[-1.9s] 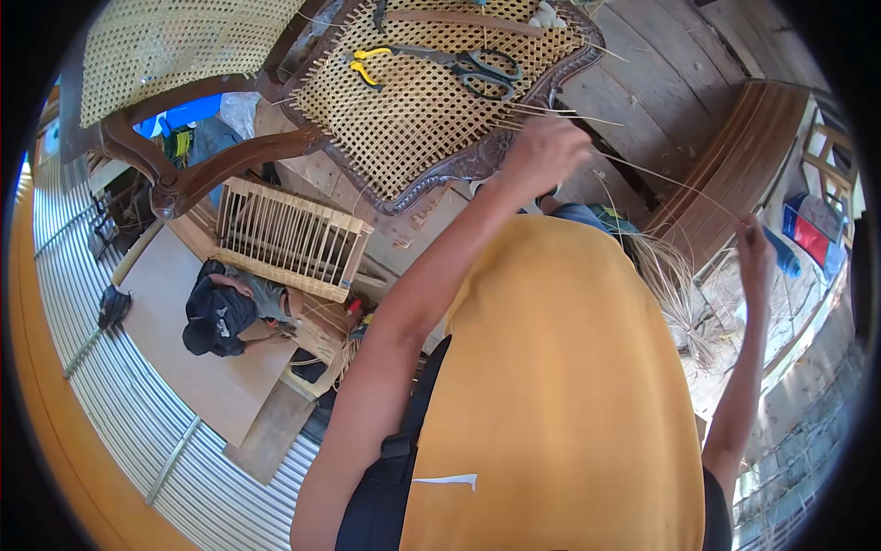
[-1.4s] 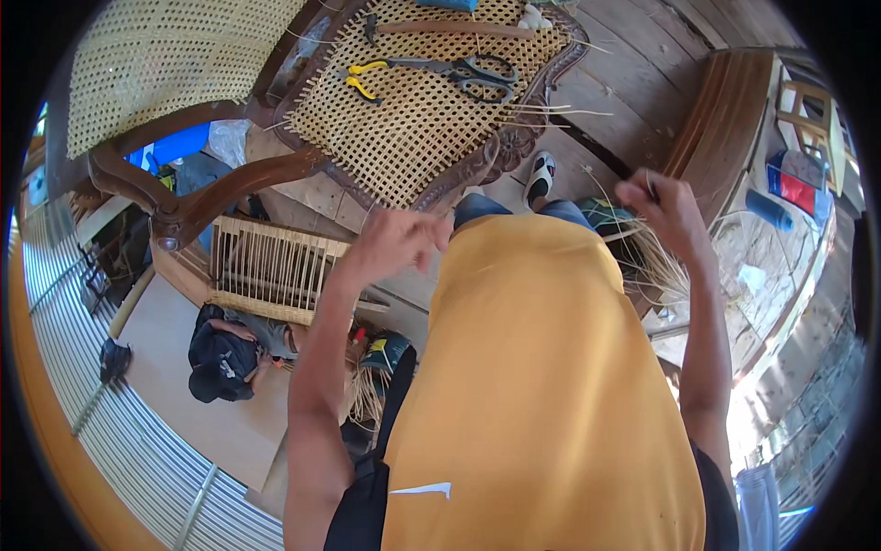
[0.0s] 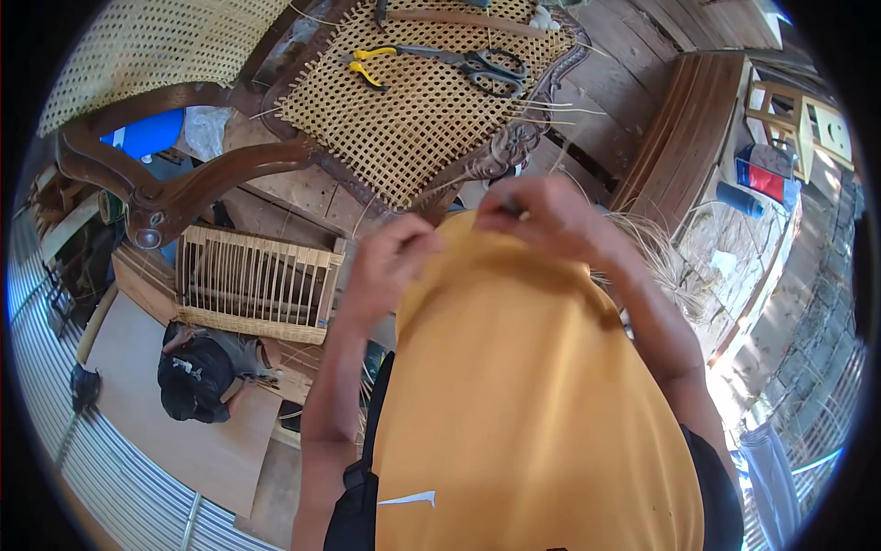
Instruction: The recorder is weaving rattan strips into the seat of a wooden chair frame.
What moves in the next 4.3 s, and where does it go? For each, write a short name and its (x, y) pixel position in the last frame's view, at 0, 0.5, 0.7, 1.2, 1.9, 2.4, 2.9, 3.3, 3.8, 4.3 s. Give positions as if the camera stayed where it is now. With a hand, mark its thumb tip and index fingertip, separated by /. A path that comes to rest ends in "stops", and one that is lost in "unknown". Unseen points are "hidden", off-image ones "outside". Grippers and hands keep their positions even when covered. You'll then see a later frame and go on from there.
long thin rattan strip: (461, 220) (470, 204) (490, 203) (495, 118) (489, 119) (492, 116) (492, 113) (490, 116) (491, 118) (572, 126)
small dark-handled knife: (512, 211) (514, 176) (502, 187) hidden hidden hidden hidden hidden hidden hidden
left hand: (412, 249)/(419, 244) (438, 227)/(437, 225) (483, 207)/(477, 202) (470, 111)/(465, 113) (476, 115)/(468, 113) (480, 114)/(475, 110) (478, 114)/(476, 109) (475, 109)/(473, 106) (476, 115)/(475, 111) (457, 115)/(450, 116)
right hand: (505, 215)/(505, 206) (508, 194)/(513, 187) (511, 192)/(518, 186) (521, 129)/(529, 128) (510, 120)/(511, 115) (509, 122)/(511, 117) (510, 115)/(514, 113) (499, 120)/(516, 124) (504, 119)/(517, 112) (629, 131)/(651, 141)

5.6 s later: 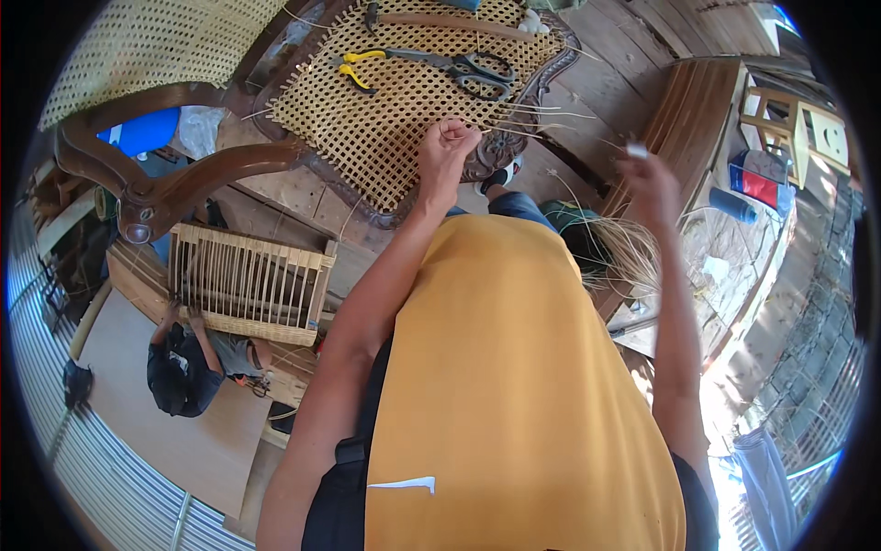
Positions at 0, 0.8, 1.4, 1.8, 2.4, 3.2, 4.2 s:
large black-handled scissors: (454, 65) (454, 65) (454, 65) (454, 65) (454, 65) (467, 63) (547, 89)
long thin rattan strip: (537, 134) (512, 132) (518, 136) (529, 128) (561, 131) (537, 129) (514, 126)
small dark-handled knife: (635, 152) (547, 129) (573, 141) (592, 144) (625, 80) (488, 45) hidden
left hand: (477, 130)/(466, 123) (463, 125)/(457, 120) (458, 127)/(455, 125) (459, 126)/(458, 120) (499, 161)/(494, 153) (501, 129)/(507, 127) (505, 128)/(505, 127)
right hand: (630, 174)/(634, 158) (549, 143)/(556, 139) (572, 151)/(577, 145) (590, 152)/(596, 148) (604, 83)/(604, 87) (497, 68)/(500, 59) (562, 97)/(569, 77)

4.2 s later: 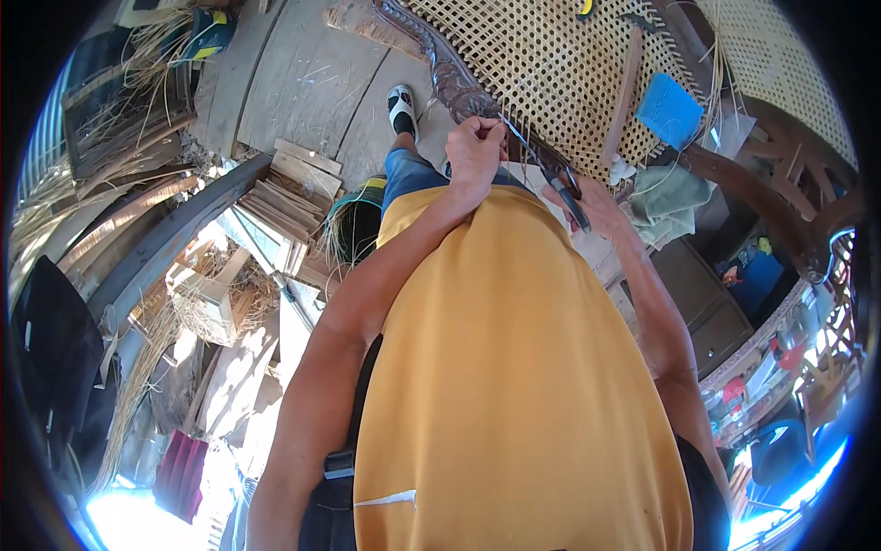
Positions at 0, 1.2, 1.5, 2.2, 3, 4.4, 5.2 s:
large black-handled scissors: (551, 175) (603, 96) (600, 78) stops
long thin rattan strip: (504, 138) (430, 140) (396, 156) (275, 46) outside (547, 57) (550, 108)
small dark-handled knife: hidden hidden hidden (502, 175) hidden (564, 129) (584, 202)
left hand: (501, 127)/(502, 128) (432, 126)/(432, 126) (374, 108)/(374, 107) (132, 18)/(130, 20) unknown
right hand: (543, 190)/(564, 201) (580, 110)/(604, 126) (581, 93)/(595, 101) (468, 146)/(475, 150) (594, 219)/(592, 225) (560, 57)/(556, 62) (610, 163)/(597, 159)

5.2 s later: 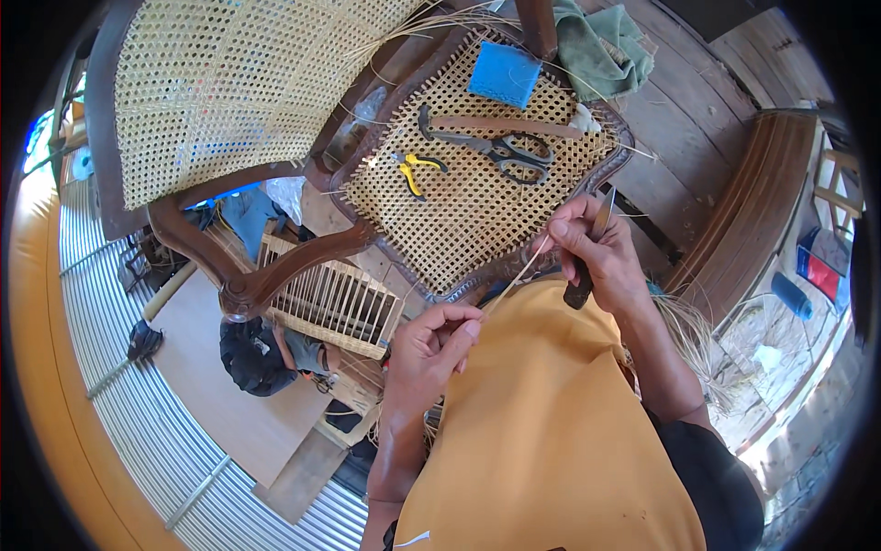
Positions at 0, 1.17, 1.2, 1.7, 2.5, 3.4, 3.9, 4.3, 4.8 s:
large black-handled scissors: (493, 149) (493, 149) (493, 149) (492, 147) (601, 323) (559, 438) (644, 423) (698, 417) (694, 391)
long thin rattan strip: (515, 282) (504, 253) (502, 253) (474, 264) (562, 279) (588, 444) (599, 431) (590, 416) (547, 431)
small dark-handled knife: (592, 245) (596, 181) (595, 180) (535, 162) (614, 343) (631, 412) (636, 448) (685, 438) (689, 417)
left hand: (474, 325)/(480, 315) (448, 339)/(455, 328) (447, 339)/(453, 328) (422, 325)/(423, 316) (492, 343)/(510, 321) (568, 448)/(572, 440) (595, 433)/(605, 417) (506, 416)/(503, 406) (431, 452)/(424, 449)
right hand: (558, 219)/(557, 226) (572, 140)/(567, 145) (572, 138)/(568, 143) (531, 165)/(532, 151) (584, 350)/(593, 347) (531, 472)/(546, 445) (609, 440)/(612, 429) (666, 419)/(662, 413) (654, 406)/(653, 397)

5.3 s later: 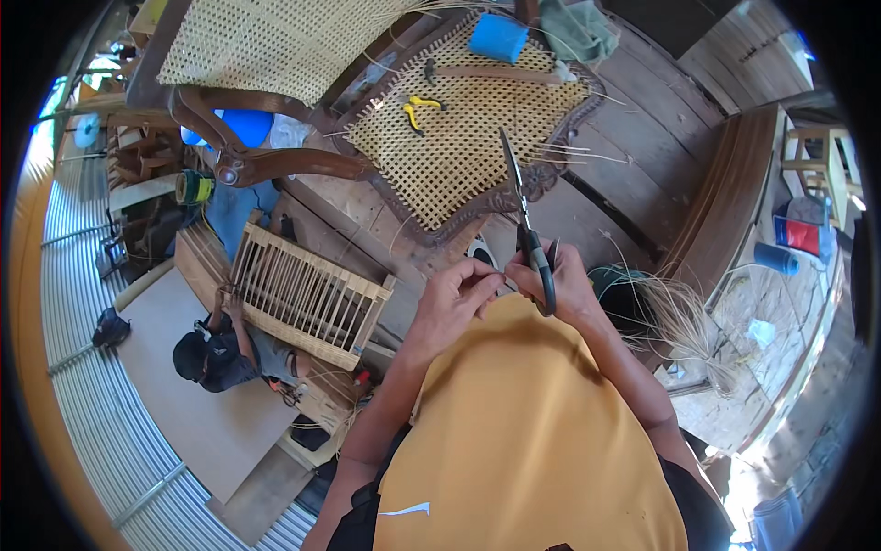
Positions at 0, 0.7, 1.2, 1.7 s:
large black-handled scissors: (526, 231) (483, 58) (459, 65) (449, 58)
small dark-handled knife: (552, 253) hidden hidden (412, 183)
left hand: (495, 289)/(495, 276) (215, 247)/(214, 245) (295, 167)/(295, 157) (369, 148)/(366, 150)
right hand: (509, 269)/(518, 271) (472, 63)/(498, 56) (473, 45)/(475, 35) (411, 180)/(420, 182)

